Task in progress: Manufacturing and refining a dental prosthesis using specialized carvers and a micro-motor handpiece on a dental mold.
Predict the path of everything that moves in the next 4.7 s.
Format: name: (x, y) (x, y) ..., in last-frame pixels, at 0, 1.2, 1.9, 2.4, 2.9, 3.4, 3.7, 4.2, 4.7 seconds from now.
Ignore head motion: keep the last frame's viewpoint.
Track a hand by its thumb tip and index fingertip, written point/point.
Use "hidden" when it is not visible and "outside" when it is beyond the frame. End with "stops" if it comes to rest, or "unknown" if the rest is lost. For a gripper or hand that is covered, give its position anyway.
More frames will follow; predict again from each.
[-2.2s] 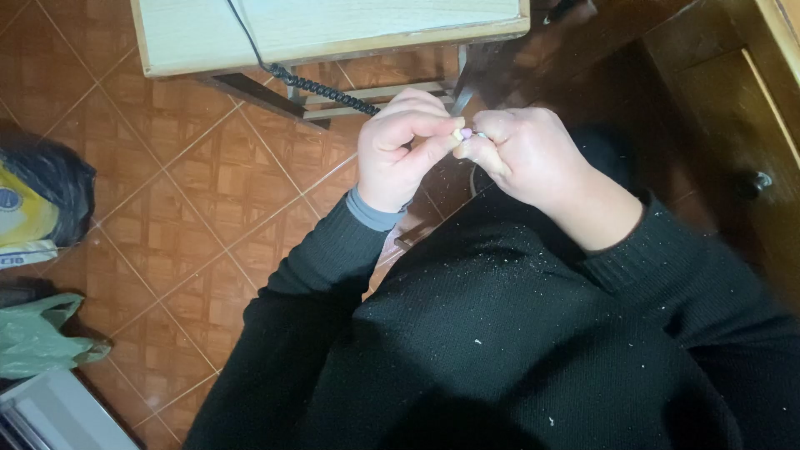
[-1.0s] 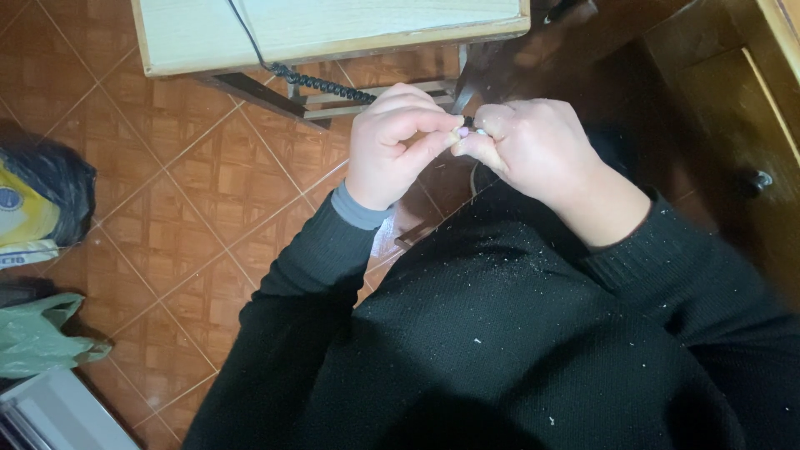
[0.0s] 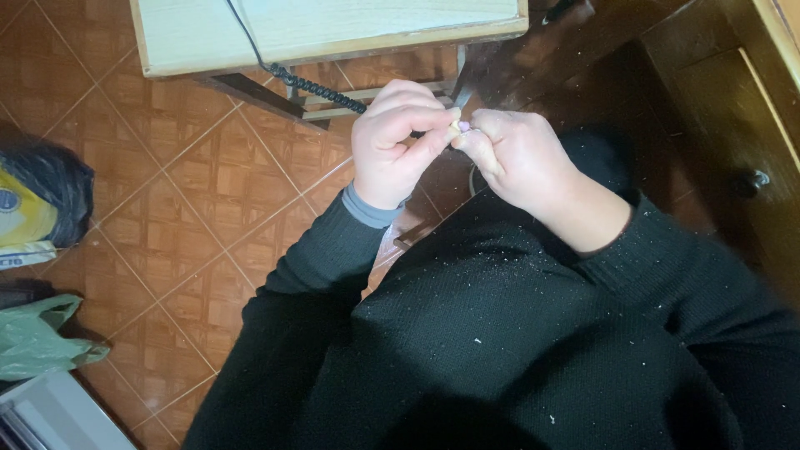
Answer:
dark micro-motor handpiece: (480, 131) (531, 114) (560, 95) (519, 89) outside outside stops
left hand: (454, 129)/(451, 116) (432, 115)/(423, 116) outside (499, 164)/(499, 165) outside (365, 64)/(374, 101) (616, 188)/(604, 182) outside outside
right hand: (452, 132)/(478, 150) (499, 106)/(516, 128) (523, 72)/(518, 42) (518, 34)/(515, 6) (552, 58)/outside (562, 143)/(554, 123) (652, 234)/(671, 187) outside outside

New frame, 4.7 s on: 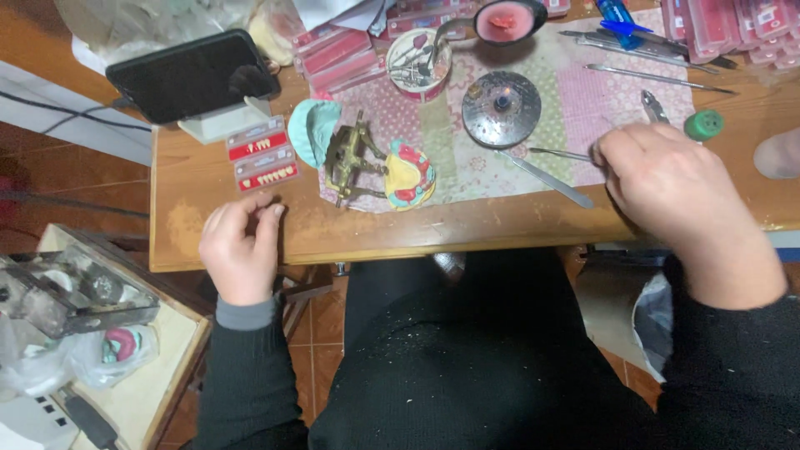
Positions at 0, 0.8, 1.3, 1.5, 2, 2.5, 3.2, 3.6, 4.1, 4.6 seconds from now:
brass articulator with teal and yellow dental casts: (362, 156) (370, 170) (380, 157) (381, 156) (390, 154) (389, 155) (368, 155) (357, 157) (357, 156) (345, 155)
double-ended steel wax carver: (588, 157) (591, 119) (618, 95) (624, 43) (607, 46) (604, 51) (616, 89) (501, 168) (476, 203) (473, 209)
left hand: (275, 207)/(264, 202) (357, 165)/(350, 121) (368, 146)/(347, 106) (369, 149)/(345, 106) (383, 154)/(359, 107) (385, 153)/(360, 109) (353, 146)/(330, 118) (343, 149)/(316, 123) (342, 148)/(318, 126) (318, 146)/(295, 116)
right hand: (613, 157)/(611, 156) (586, 109)/(570, 96) (634, 82)/(597, 76) (644, 34)/(601, 52) (627, 36)/(591, 52) (626, 45)/(593, 57) (622, 74)/(581, 82) (518, 159)/(489, 158) (483, 212)/(465, 195) (480, 226)/(465, 208)

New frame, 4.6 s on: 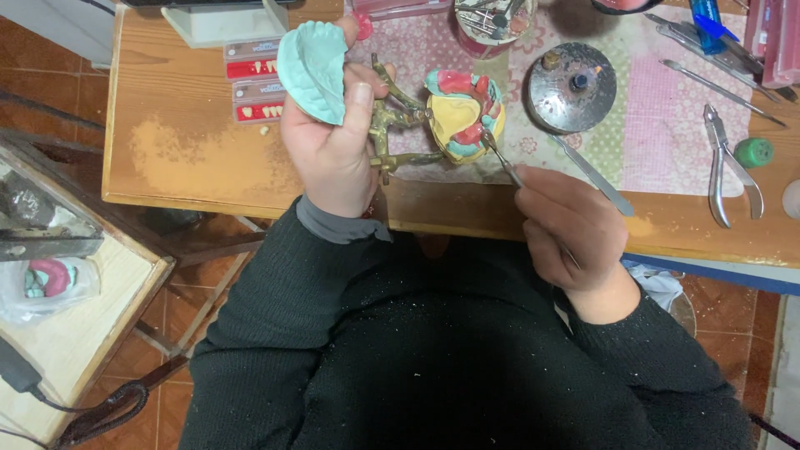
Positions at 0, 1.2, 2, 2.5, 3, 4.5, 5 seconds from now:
brass articulator with teal and yellow dental casts: (390, 106) (434, 116) (431, 107) (416, 106) (415, 107) (420, 106) (422, 108)
double-ended steel wax carver: (531, 198) (661, 117) (663, 117) (602, 170) (504, 194) (507, 194) (510, 201)
left hand: (364, 90)/(338, 43) (420, 102)/(408, 44) (424, 70)/(412, 35) (404, 56)/(401, 25) (401, 55)/(402, 29) (410, 59)/(409, 33) (415, 61)/(412, 34)
right hand: (533, 218)/(524, 195) (712, 117)/(660, 102) (706, 121)/(658, 104) (630, 175)/(583, 158) (505, 224)/(498, 194) (506, 223)/(500, 196) (516, 226)/(507, 203)

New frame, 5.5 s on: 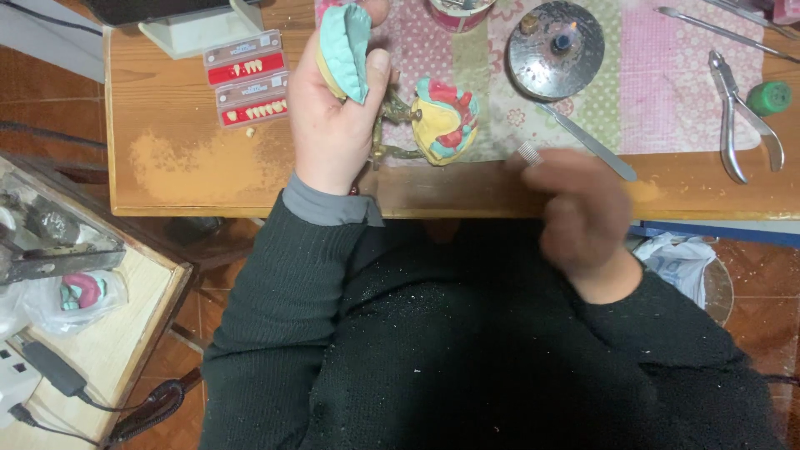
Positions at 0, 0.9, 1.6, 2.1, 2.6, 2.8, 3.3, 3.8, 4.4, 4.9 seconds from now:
small artificial tooth: (249, 132) hidden hidden hidden (465, 132) (434, 137) stops
double-ended steel wax carver: (535, 160) (616, 108) (626, 102) stops
left hand: (382, 57)/(371, 23) (255, 130)/(213, 73) (242, 144)/(232, 151) (451, 232)/(444, 215) (368, 149)/(284, 88) (411, 142)/(331, 35) (403, 120)/(338, 34) (403, 123)/(340, 42) stops
right hand: (555, 187)/(535, 170) (603, 150)/(594, 150) (629, 167)/(613, 161) (462, 231)/(455, 216) (462, 137)/(468, 131) (432, 145)/(433, 139) (427, 145)/(432, 141) (428, 145)/(432, 140) (424, 144)/(432, 137) (429, 157)/(437, 133)

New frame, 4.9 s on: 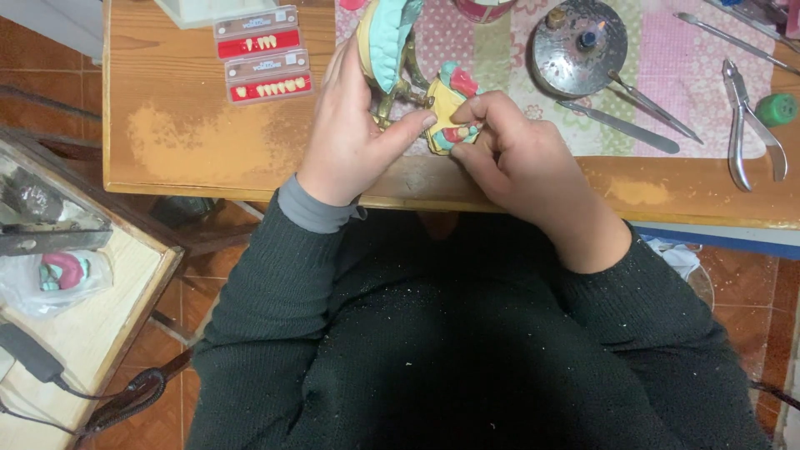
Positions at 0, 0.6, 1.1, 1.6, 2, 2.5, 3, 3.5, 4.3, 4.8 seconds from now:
small artificial tooth: (462, 131) (462, 132) (461, 131) (456, 130) (446, 182) (473, 152) (473, 149) (464, 140) (432, 151) (433, 149)
brass articulator with teal and yellow dental casts: (415, 85) (414, 86) (412, 82) (414, 84) (419, 111) (480, 141) (484, 140) (479, 131) (477, 146) (480, 148)
left hand: (428, 114)/(379, 24) (429, 113)/(380, 20) (428, 112)/(376, 19) (401, 50)/(371, 1) (403, 60)/(388, 7) (460, 96)/(479, 70) (464, 112)/(486, 74) (476, 186)/(486, 69) (481, 182)/(485, 87) (482, 189)/(486, 92)
right hand: (453, 149)/(465, 125) (460, 140)/(462, 134) (458, 141)/(458, 136) (454, 159)/(507, 68) (448, 203)/(492, 67) (483, 213)/(546, 25) (489, 199)/(508, 71) (488, 198)/(507, 71) (452, 205)/(514, 83) (454, 206)/(513, 86)

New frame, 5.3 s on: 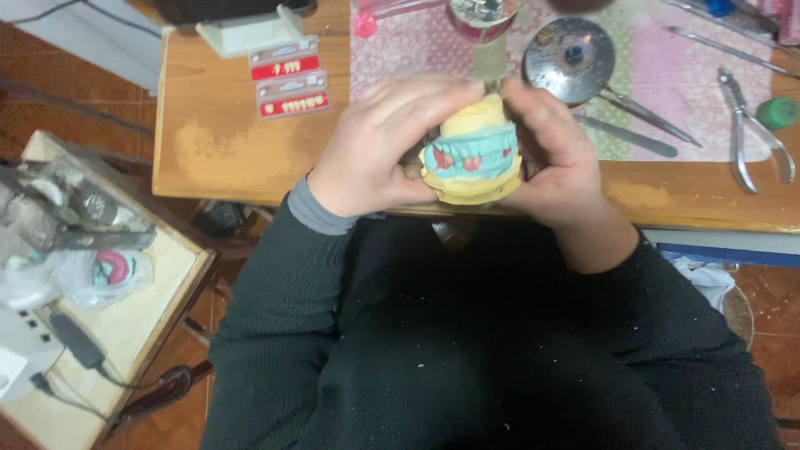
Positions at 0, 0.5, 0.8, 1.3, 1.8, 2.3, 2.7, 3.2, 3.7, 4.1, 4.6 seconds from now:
brass articulator with teal and yellow dental casts: (471, 150) (200, 130) (236, 152) (457, 139) (496, 121) (500, 107) (502, 102) (529, 80) (525, 78) stops
double-ended steel wax carver: (648, 115) (648, 115) (648, 115) (648, 115) (645, 120) (675, 127) (684, 86) (736, 21) (736, 23) (728, 16) (727, 25)
left hand: (472, 184)/(473, 88) (287, 205)/(103, 114) (304, 218)/(163, 140) (451, 192)/(432, 84) (486, 181)/(500, 81) (484, 169)/(498, 72) (469, 163)/(497, 62) (495, 144)/(505, 53) (496, 140)/(500, 61) stops
right hand: (474, 197)/(506, 91) (320, 256)/(299, 181) (390, 225)/(404, 141) (769, 287)/outside (665, 138)/(666, 144) (670, 97)/(681, 88) (714, 72)/(673, 64) (752, 1)/(727, 10) (750, 7)/(725, 14) (760, 5)/(722, 20) (765, 17)/(730, 32)

